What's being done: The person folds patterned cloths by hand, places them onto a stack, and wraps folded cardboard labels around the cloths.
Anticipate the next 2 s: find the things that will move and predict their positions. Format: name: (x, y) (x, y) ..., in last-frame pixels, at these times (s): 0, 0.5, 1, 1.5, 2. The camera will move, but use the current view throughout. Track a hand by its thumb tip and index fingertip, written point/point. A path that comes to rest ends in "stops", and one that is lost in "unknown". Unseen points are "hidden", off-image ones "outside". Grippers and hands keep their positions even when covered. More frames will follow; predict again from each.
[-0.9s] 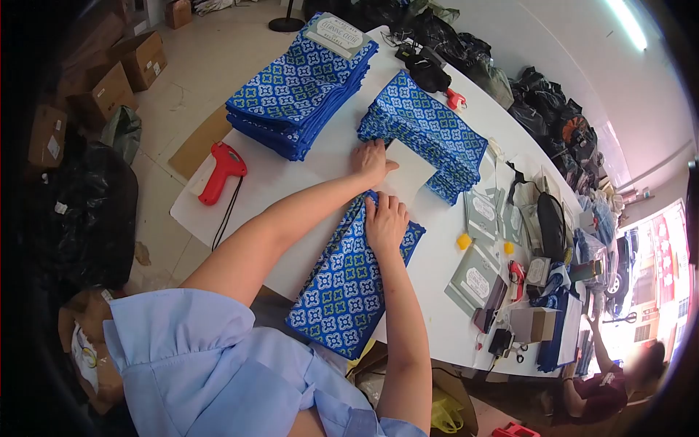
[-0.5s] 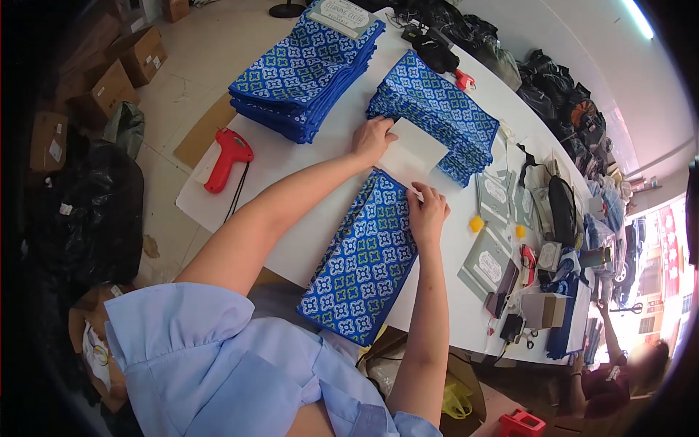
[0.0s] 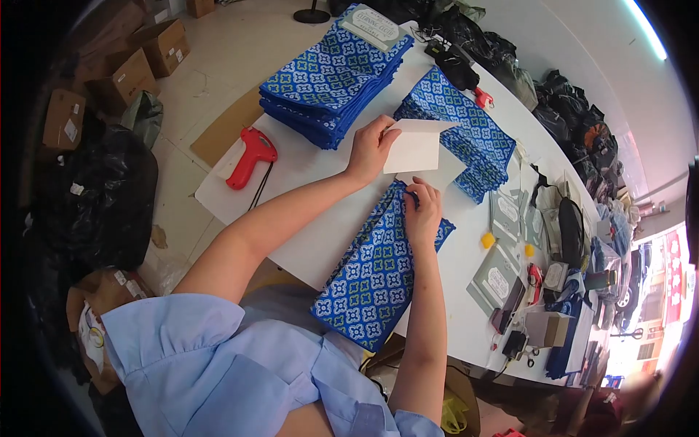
folded blue patterned cloth: (374, 269) (374, 269) (373, 269) (379, 265) (386, 260)
folded cardboard label: (414, 144) (418, 150) (426, 159) (434, 181) (426, 170)
left hand: (398, 132)/(394, 131) (400, 135)/(399, 132) (406, 146)/(409, 142) (409, 184)/(420, 168) (402, 182)/(415, 169)
right hand: (406, 194)/(409, 189) (409, 199)/(413, 185) (416, 195)/(420, 187) (433, 209)/(446, 204) (450, 223)/(462, 212)

